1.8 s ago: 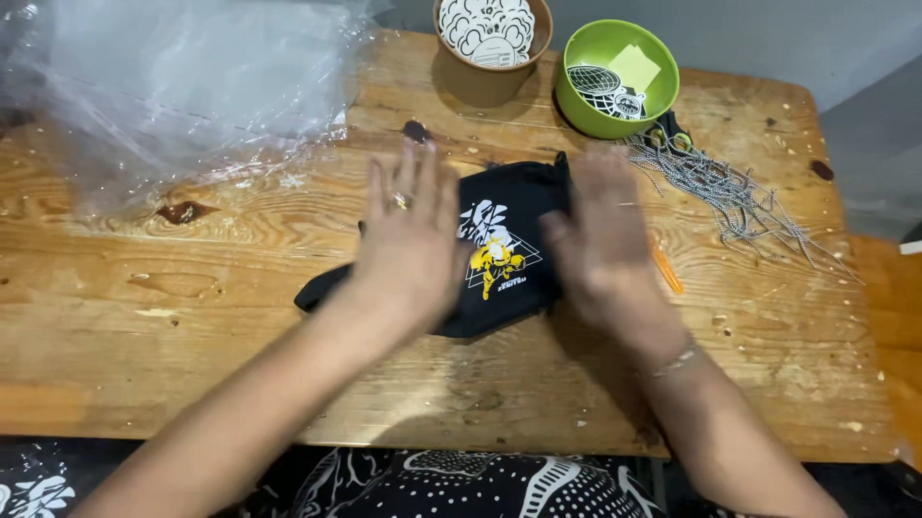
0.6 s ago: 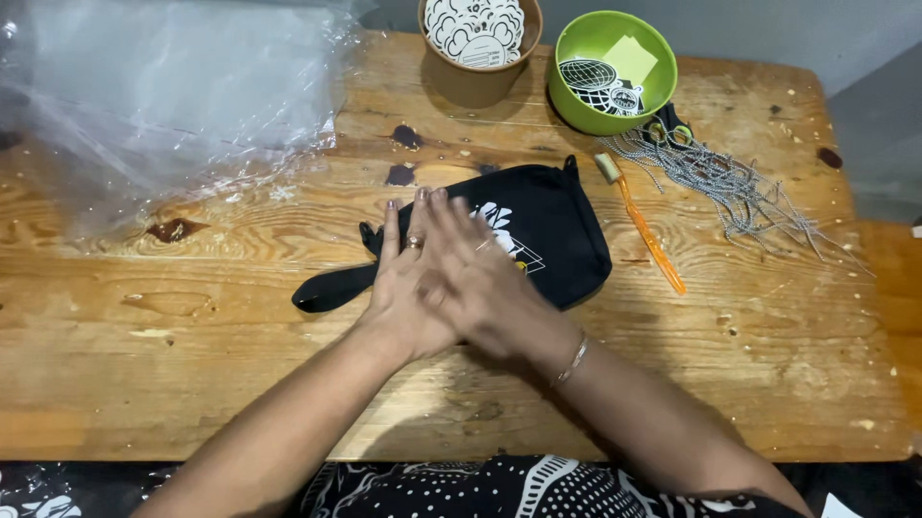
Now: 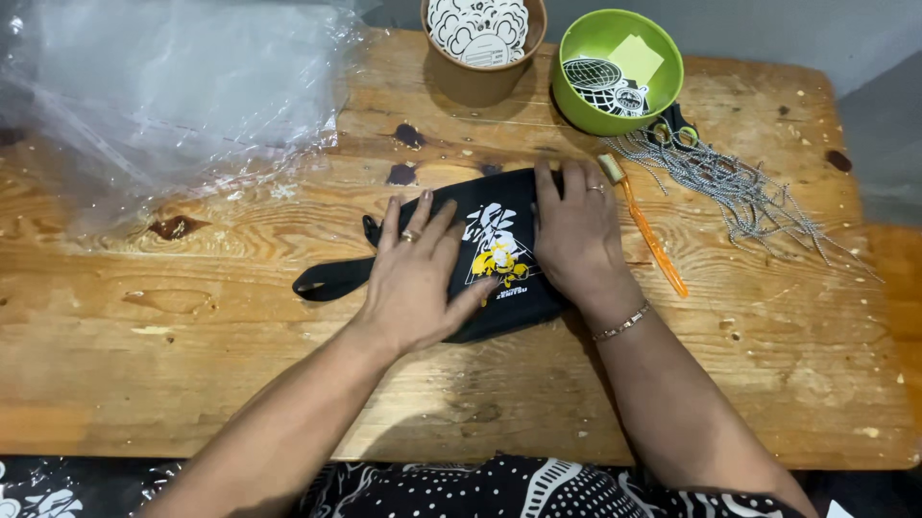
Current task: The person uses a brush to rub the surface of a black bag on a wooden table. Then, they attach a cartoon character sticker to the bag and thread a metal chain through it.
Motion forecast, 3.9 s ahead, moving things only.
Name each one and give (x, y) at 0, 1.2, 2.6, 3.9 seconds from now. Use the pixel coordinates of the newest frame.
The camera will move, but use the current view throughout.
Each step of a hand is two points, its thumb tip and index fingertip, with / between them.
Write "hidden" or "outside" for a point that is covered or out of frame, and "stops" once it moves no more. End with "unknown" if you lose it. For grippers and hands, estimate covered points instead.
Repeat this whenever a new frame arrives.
left hand: (498, 284)/(464, 227) (399, 201)/(401, 184) (392, 224)/(407, 217) (382, 221)/(389, 225)
right hand: (533, 208)/(539, 162) (563, 194)/(572, 175) (427, 279)/(432, 213) (416, 291)/(385, 248)

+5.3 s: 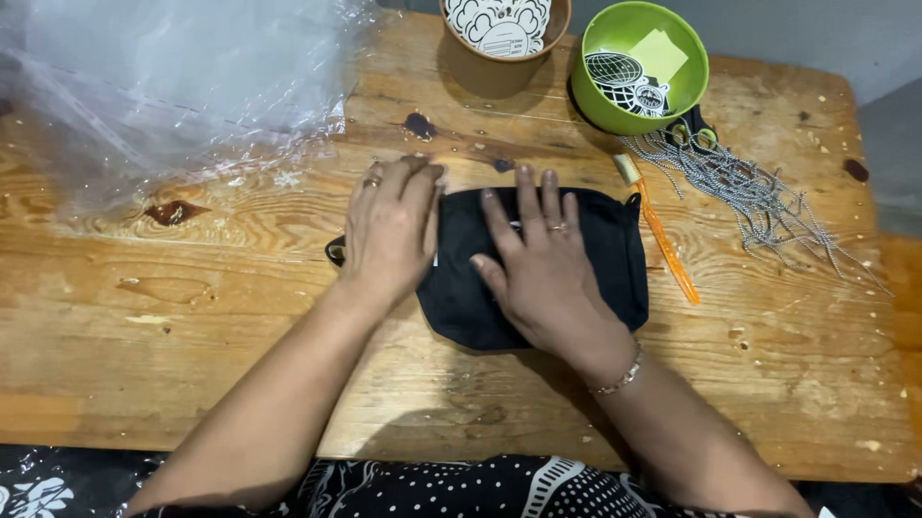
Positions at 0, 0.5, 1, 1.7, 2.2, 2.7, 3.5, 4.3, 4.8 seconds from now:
black printed pouch bag: (530, 268) (519, 263) (516, 250) (523, 247) (513, 238) stops
cartoon skull-and-crossbones tag: (503, 29) (503, 29) (503, 29) (503, 29) (503, 29) (499, 25) (514, 163) (517, 226) (512, 221)
left hand: (441, 189)/(444, 173) (507, 265)/(487, 202) (494, 251)/(474, 192) (557, 264)/(535, 197) (560, 150)/(557, 155) (527, 138)/(529, 148) (527, 144)/(531, 119) (513, 193)/(513, 181) (507, 193)/(505, 166)
right hand: (475, 262)/(484, 199) (533, 234)/(575, 181) (510, 241)/(523, 193) (571, 166)/(573, 147) (520, 18)/outside (522, 5)/outside (532, 191)/(529, 183) (543, 224)/(550, 189) (523, 229)/(535, 203)

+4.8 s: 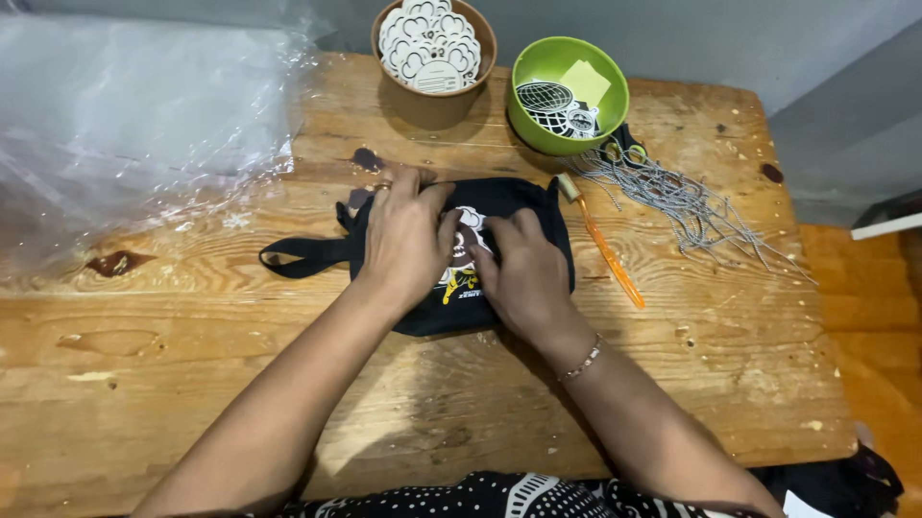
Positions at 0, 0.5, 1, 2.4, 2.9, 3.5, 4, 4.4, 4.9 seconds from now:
cartoon skull-and-crossbones tag: (461, 242) (462, 243) (448, 243) (434, 243) (409, 242) stops
thin chain-like string: hidden hidden hidden (569, 227) (488, 232) (486, 258) (506, 245) (516, 235) (539, 225)
left hand: (455, 215)/(451, 190) (461, 212)/(455, 199) (463, 231)/(433, 227) (467, 246)/(434, 230) (481, 237)/(478, 245) (486, 259)/(484, 263) (455, 238)/(454, 248) (453, 227)/(433, 245) (470, 257)/(445, 267)
right hand: (474, 249)/(484, 223) (632, 187)/(634, 179) (645, 171)/(649, 171) (566, 197)/(561, 201) (489, 243)/(485, 239) (479, 273)/(492, 245) (542, 256)/(540, 253) (571, 238)/(576, 246) (613, 194)/(618, 198)

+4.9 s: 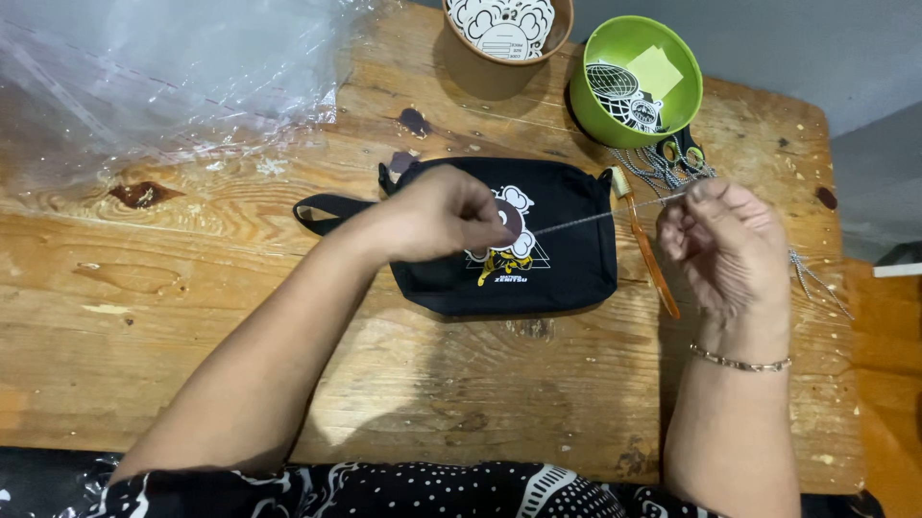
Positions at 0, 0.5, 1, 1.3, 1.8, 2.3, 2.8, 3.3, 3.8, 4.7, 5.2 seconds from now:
cartoon skull-and-crossbones tag: (503, 223) (503, 223) (503, 223) (503, 223) (503, 223) (503, 223) (503, 223) (496, 222) (501, 229) (541, 228) (538, 229)
thin chain-like string: (598, 217) (605, 225) (591, 231) (608, 244) (572, 249) (572, 278) (553, 289) (597, 252) (581, 241) (556, 222) (559, 219)
left hand: (515, 240)/(488, 247) (488, 261)/(478, 259) (465, 226)/(457, 234) (480, 271)/(475, 238) (577, 281)/(580, 264) (579, 257)/(580, 249) (577, 260)/(577, 259) (504, 259)/(456, 198) (507, 267)/(471, 192) (535, 230)/(544, 215) (540, 234)/(556, 209)
right hand: (685, 196)/(691, 201) (692, 195)/(687, 222) (687, 200)/(698, 259) (655, 227)/(692, 283) (581, 246)/(596, 290) (599, 235)/(583, 216) (594, 248)/(581, 239) (608, 251)/(603, 245) (516, 230)/(512, 226) (561, 224)/(565, 213) (558, 225)/(566, 214)

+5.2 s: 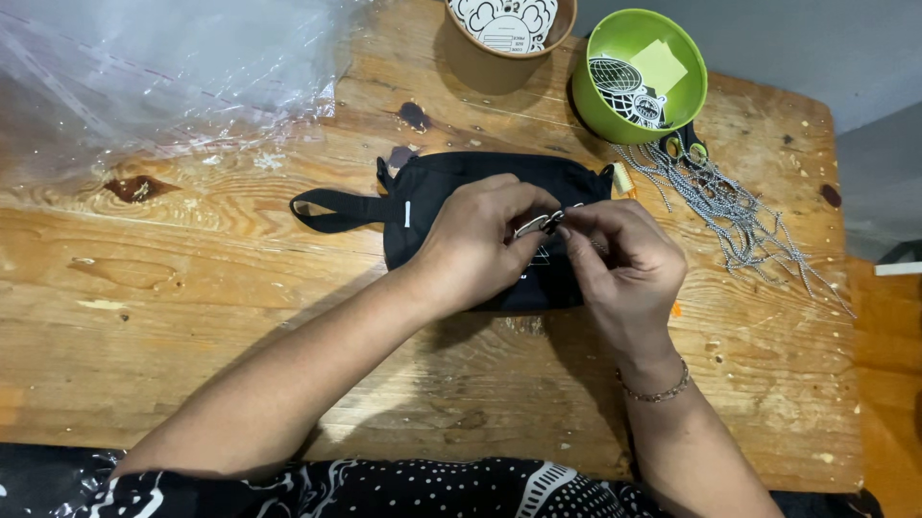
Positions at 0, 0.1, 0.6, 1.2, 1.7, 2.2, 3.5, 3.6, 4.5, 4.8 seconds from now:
cartoon skull-and-crossbones tag: (540, 226) (542, 228) (544, 229) (550, 243) (549, 253) (550, 246) (552, 240) (560, 237) (537, 266) (536, 266)
thin chain-like string: (560, 216) (563, 218) (568, 216) (566, 223) (569, 226) (567, 224) (564, 231) (564, 232) (561, 237) (551, 236)
left hand: (541, 231)/(558, 206) (542, 237)/(557, 213) (541, 238)/(556, 218) (554, 247)/(566, 218) (558, 246)/(565, 219) (555, 248)/(562, 217) (558, 260)/(570, 213) (561, 256)/(569, 230) (554, 242)/(557, 239) (549, 225)/(555, 232)
right hand: (560, 222)/(568, 211) (562, 220)/(570, 209) (573, 222)/(579, 216) (578, 221)/(576, 228) (579, 227)/(601, 216) (569, 227)/(599, 205) (568, 230)/(570, 216) (572, 231)/(575, 219) (562, 242)/(564, 230) (556, 243)/(559, 230)

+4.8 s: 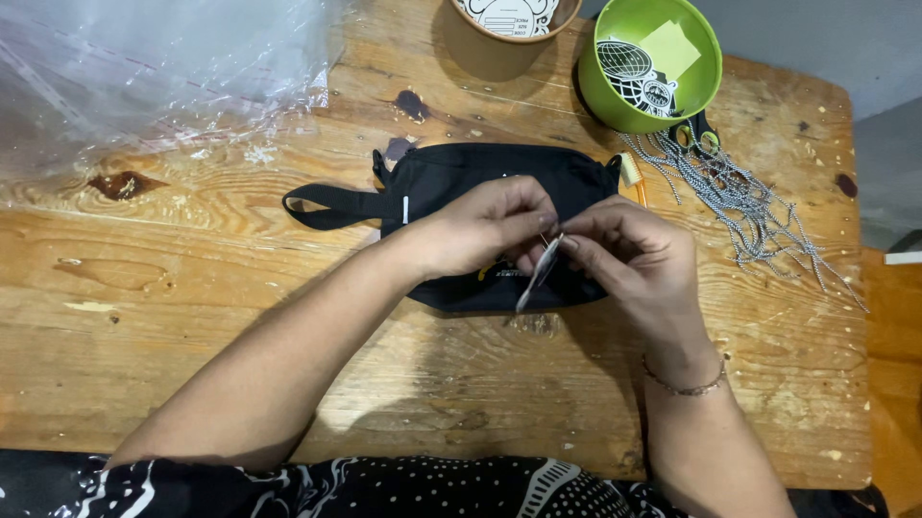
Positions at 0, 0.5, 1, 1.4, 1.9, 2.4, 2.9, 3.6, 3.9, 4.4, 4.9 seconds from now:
cartoon skull-and-crossbones tag: (540, 272) (512, 250) (508, 254) (503, 253) (505, 254) (513, 269) (525, 269) (516, 261) (510, 260) (508, 259) (471, 259)
thin chain-like string: (555, 233) (515, 210) (548, 233) (559, 228) (562, 241) (538, 220) (546, 211) (527, 201) (518, 199) (487, 202) (450, 196)
left hand: (553, 221)/(559, 228) (493, 159)/(493, 160) (495, 165)/(489, 165) (486, 175)/(478, 173) (468, 195)/(478, 175) (519, 187)/(502, 186) (526, 181)/(522, 184) (513, 177)/(514, 184) (517, 178)/(515, 178) (421, 129)/(404, 117) (420, 146)/(421, 161)
right hand: (560, 241)/(563, 228) (527, 227)/(515, 215) (577, 245)/(576, 243) (606, 240)/(623, 250) (620, 259)/(614, 263) (547, 239)/(551, 201) (570, 212)/(552, 197) (554, 207)/(538, 193) (515, 203)/(511, 187) (491, 199)/(485, 193) (450, 187)/(446, 179)

